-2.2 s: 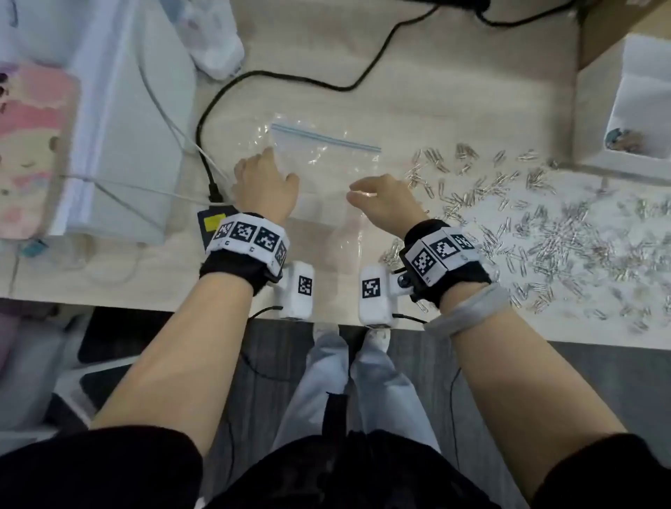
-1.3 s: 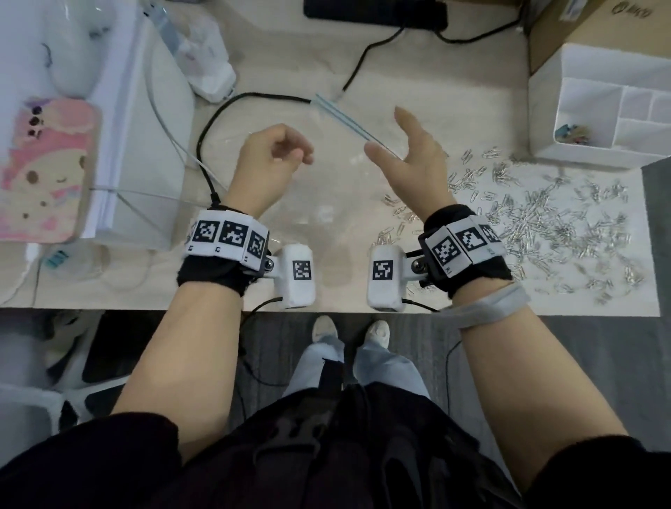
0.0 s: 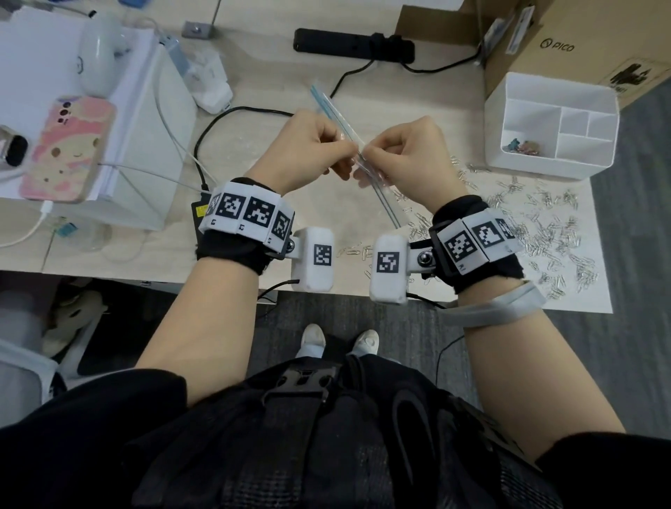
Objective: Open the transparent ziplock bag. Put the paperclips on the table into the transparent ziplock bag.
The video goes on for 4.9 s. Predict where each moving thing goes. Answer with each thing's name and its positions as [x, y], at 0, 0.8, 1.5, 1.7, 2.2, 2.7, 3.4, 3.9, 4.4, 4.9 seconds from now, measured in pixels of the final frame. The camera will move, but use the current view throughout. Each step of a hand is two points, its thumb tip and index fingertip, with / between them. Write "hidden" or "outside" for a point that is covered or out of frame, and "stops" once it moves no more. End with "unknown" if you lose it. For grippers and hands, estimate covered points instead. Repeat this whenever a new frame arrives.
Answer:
transparent ziplock bag with blue seal: [356, 161] [355, 161] [359, 159] [370, 164] [419, 179] [440, 227] [461, 323] [428, 336] [396, 328] [384, 331]
left hand: [354, 148]/[350, 164] [348, 150]/[339, 158] [334, 157]/[327, 126] [330, 169]/[339, 129] [375, 158]/[414, 149] [404, 197]/[437, 202] [424, 310]/[463, 291] [393, 329]/[428, 306] [376, 236]/[382, 225] [366, 250]/[365, 219]
right hand: [372, 156]/[366, 168] [368, 180]/[380, 164] [398, 156]/[397, 159] [416, 154]/[414, 153] [481, 175]/[470, 148] [397, 273]/[486, 211] [444, 345]/[504, 329] [408, 359]/[451, 344] [376, 339]/[423, 334] [364, 340]/[402, 341]

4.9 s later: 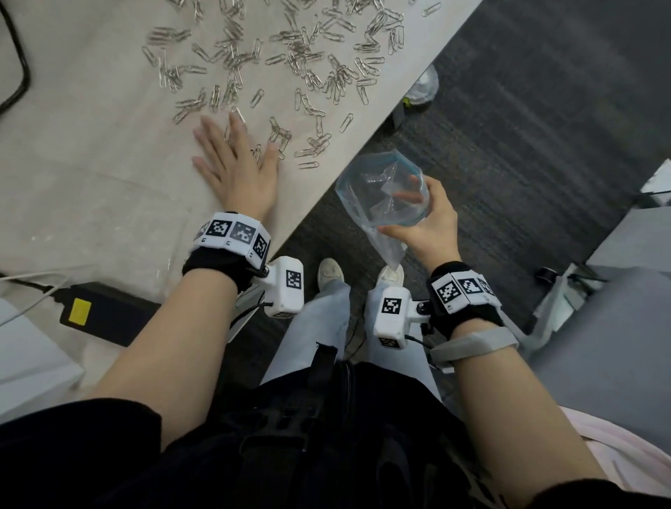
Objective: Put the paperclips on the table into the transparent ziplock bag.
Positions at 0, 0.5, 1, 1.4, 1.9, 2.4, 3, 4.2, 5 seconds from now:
transparent ziplock bag with blue seal: [382, 196] [365, 193] [361, 192] [361, 191] [362, 190] [363, 187] [360, 188] [370, 176] [373, 176]
pile of silver paperclips: [283, 68] [269, 151] [301, 155] [300, 158] [314, 155] [342, 172] [298, 61] [298, 61] [295, 109]
left hand: [273, 145]/[232, 115] [298, 169]/[253, 123] [298, 170]/[285, 134] [290, 184]/[281, 150] [322, 185]/[303, 118] [345, 187]/[349, 160] [281, 133]/[296, 111] [212, 43]/[173, 13] [321, 137]/[278, 75]
right hand: [374, 226]/[407, 184] [350, 214]/[381, 173] [346, 213]/[376, 174] [348, 214]/[378, 172] [344, 210]/[377, 170] [338, 202]/[373, 169] [341, 207]/[372, 171] [350, 191]/[380, 159] [358, 197]/[387, 161]

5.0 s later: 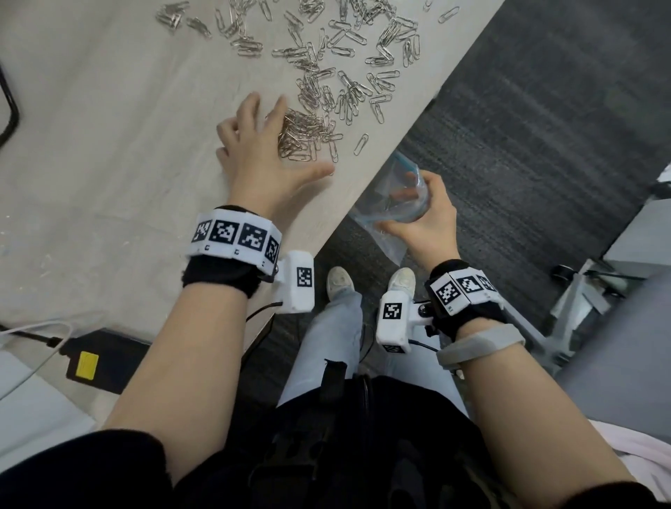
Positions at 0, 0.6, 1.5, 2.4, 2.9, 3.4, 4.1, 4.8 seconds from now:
transparent ziplock bag with blue seal: [391, 198] [389, 202] [387, 205] [389, 201] [391, 198] [403, 181] [411, 163] [409, 171]
pile of silver paperclips: [304, 132] [352, 168] [317, 137] [356, 173] [337, 68] [337, 68] [308, 55] [358, 97]
left hand: [334, 163]/[285, 97] [359, 183]/[361, 160] [340, 171]/[323, 119] [362, 197]/[352, 154] [367, 172]/[369, 159] [274, 95]/[237, 60] [309, 49]/[265, 12] [379, 149]/[357, 64]
right hand: [376, 222]/[405, 181] [368, 219]/[404, 183] [370, 223]/[400, 188] [368, 217]/[403, 183] [370, 214]/[404, 182] [377, 197]/[414, 165] [380, 174]/[418, 147] [385, 185]/[420, 158]

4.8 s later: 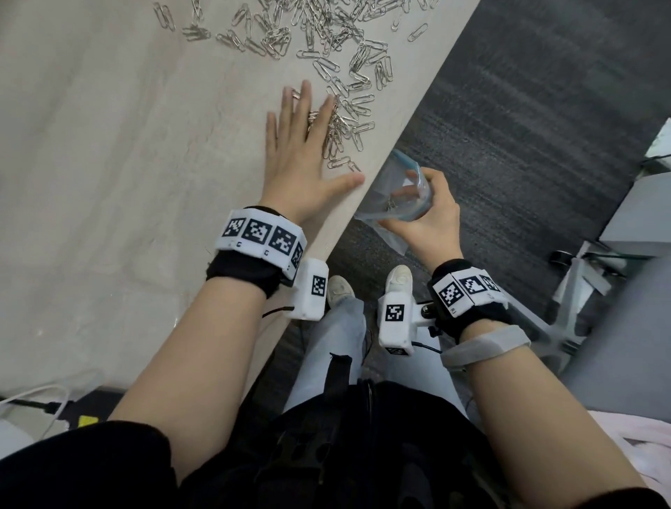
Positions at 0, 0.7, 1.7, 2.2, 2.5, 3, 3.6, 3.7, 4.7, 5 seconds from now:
transparent ziplock bag with blue seal: [394, 193] [396, 193] [397, 195] [399, 195] [393, 197] [392, 200] [391, 198] [392, 197] [411, 187] [414, 180]
pile of silver paperclips: [334, 124] [356, 141] [353, 170] [370, 183] [342, 63] [354, 192] [332, 35] stops
left hand: [362, 175]/[329, 93] [387, 161]/[384, 138] [368, 184]/[368, 161] [379, 191]/[392, 166] [328, 175]/[303, 138] [365, 208]/[350, 175] [343, 148]/[343, 112] [342, 147]/[321, 94] [388, 182]/[406, 168] [347, 149]/[372, 130]
right hand: [371, 212]/[405, 178] [373, 213]/[407, 176] [373, 214]/[408, 178] [374, 212]/[406, 178] [371, 216]/[403, 180] [370, 220]/[401, 183] [371, 217]/[403, 182] [369, 216]/[403, 181] [385, 208]/[414, 174] [400, 200]/[428, 166]

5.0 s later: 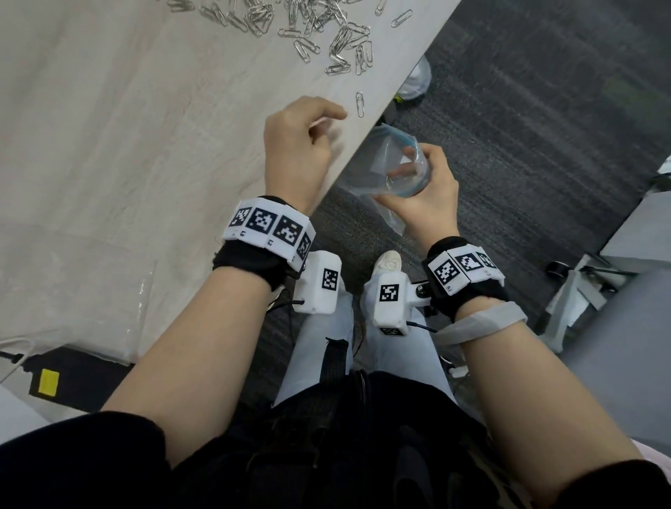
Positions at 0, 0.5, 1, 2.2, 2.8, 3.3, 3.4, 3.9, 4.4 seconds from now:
transparent ziplock bag with blue seal: [385, 169] [406, 137] [402, 125] [397, 131] [399, 137] [400, 135] stops
pile of silver paperclips: [315, 23] [315, 23] [315, 23] outside [335, 38] [354, 75] [355, 63] [359, 90] [363, 100]
left hand: [318, 132]/[344, 114] [299, 100]/[301, 56] [216, 11]/outside outside [349, 65]/[324, 3] [367, 91]/[359, 47] [372, 72]/[359, 12] [375, 94]/[375, 87] [387, 115]/[389, 70]
right hand: [368, 187]/[402, 156] [385, 153]/[419, 121] [375, 140]/[408, 106] [367, 141]/[401, 112] [376, 154]/[412, 123] [376, 150]/[413, 119] [377, 150]/[413, 119] [380, 151]/[417, 121] [383, 148]/[420, 118]

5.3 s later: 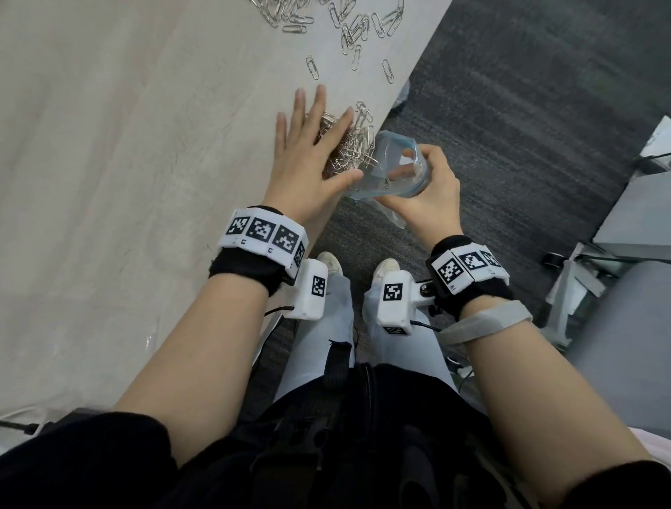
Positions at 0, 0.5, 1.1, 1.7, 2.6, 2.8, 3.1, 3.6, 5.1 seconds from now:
transparent ziplock bag with blue seal: [391, 171] [391, 172] [389, 171] [387, 175] [381, 180] [379, 180] [379, 181] [377, 184] [421, 120]
pile of silver paperclips: [349, 147] [358, 160] [362, 157] [335, 160] [339, 177] [334, 182] [344, 172] [359, 153] outside
left hand: [361, 170]/[350, 106] [371, 176]/[376, 123] [367, 145]/[379, 114] [352, 198]/[331, 122] [346, 196]/[338, 136] [337, 214]/[340, 142] [345, 196]/[344, 151] [344, 167]/[366, 139] [320, 76]/[305, 34]
right hand: [367, 190]/[402, 158] [367, 189]/[400, 158] [367, 187]/[399, 158] [361, 193]/[396, 161] [358, 196]/[391, 164] [357, 196]/[389, 166] [356, 198]/[388, 168] [357, 200]/[386, 170] [401, 136]/[435, 109]

